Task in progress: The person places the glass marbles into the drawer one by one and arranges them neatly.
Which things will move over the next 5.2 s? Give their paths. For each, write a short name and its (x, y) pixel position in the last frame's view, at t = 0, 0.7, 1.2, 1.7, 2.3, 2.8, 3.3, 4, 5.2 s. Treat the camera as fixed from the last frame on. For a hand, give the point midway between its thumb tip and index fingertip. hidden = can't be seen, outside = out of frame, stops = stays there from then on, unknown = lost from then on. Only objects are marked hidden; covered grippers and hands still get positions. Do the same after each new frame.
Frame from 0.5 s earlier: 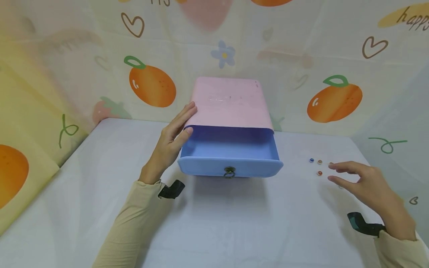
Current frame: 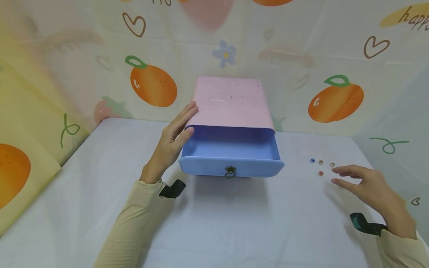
amber glass marble: hidden hidden hidden hidden (342, 187) (341, 188) (339, 185) (337, 182) (328, 173)
right hand: (327, 177) (329, 180) (329, 184) (331, 186) (335, 188) (334, 189) (331, 186) (328, 184) (320, 174)

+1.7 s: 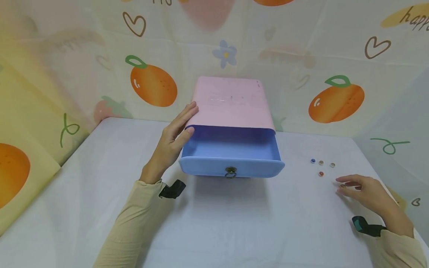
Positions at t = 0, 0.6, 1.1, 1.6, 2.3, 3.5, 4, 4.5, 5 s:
amber glass marble: hidden (342, 188) (341, 188) (339, 186) (337, 182) (328, 174) (323, 172) (321, 170) (312, 161)
right hand: (332, 187) (336, 189) (335, 189) (332, 187) (328, 185) (320, 175) (316, 174) (313, 172) (305, 163)

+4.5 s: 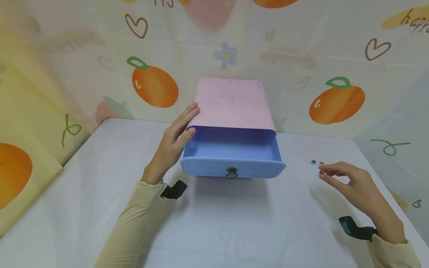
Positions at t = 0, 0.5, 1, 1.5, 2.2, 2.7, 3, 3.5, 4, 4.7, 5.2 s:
amber glass marble: (322, 171) (312, 162) (306, 155) (299, 150) (293, 143) (287, 140) (282, 139) (271, 138) (262, 140) (251, 143) (246, 147)
right hand: (313, 173) (305, 164) (300, 158) (294, 153) (288, 146) (283, 145) (278, 144) (267, 143) (258, 144) (247, 146) (243, 150)

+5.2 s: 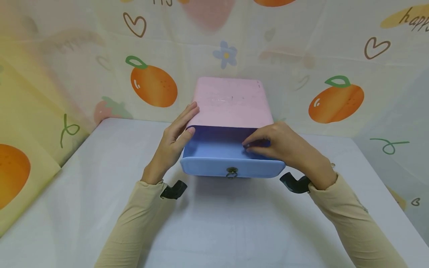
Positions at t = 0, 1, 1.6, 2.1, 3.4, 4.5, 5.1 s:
right hand: (243, 149) (244, 148) (260, 147) (266, 147) (284, 157) (300, 162) (304, 163)

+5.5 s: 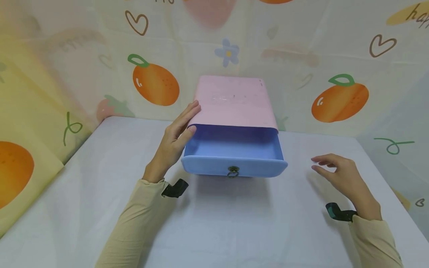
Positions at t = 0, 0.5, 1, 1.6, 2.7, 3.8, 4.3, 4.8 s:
right hand: (309, 164) (311, 168) (313, 170) (315, 173) (315, 178) (313, 174) (311, 172) (309, 170)

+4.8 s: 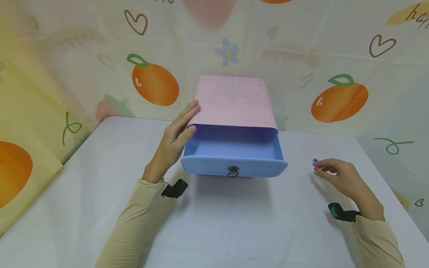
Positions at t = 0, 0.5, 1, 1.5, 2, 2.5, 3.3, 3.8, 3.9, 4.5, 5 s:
red glass marble: (316, 168) (314, 166) (312, 164) (310, 162) (309, 161) (308, 161) (305, 157) (296, 149) (293, 147) (283, 140) (273, 140)
right hand: (309, 170) (307, 167) (306, 165) (303, 164) (303, 163) (302, 165) (299, 160) (289, 153) (288, 152) (278, 146) (268, 146)

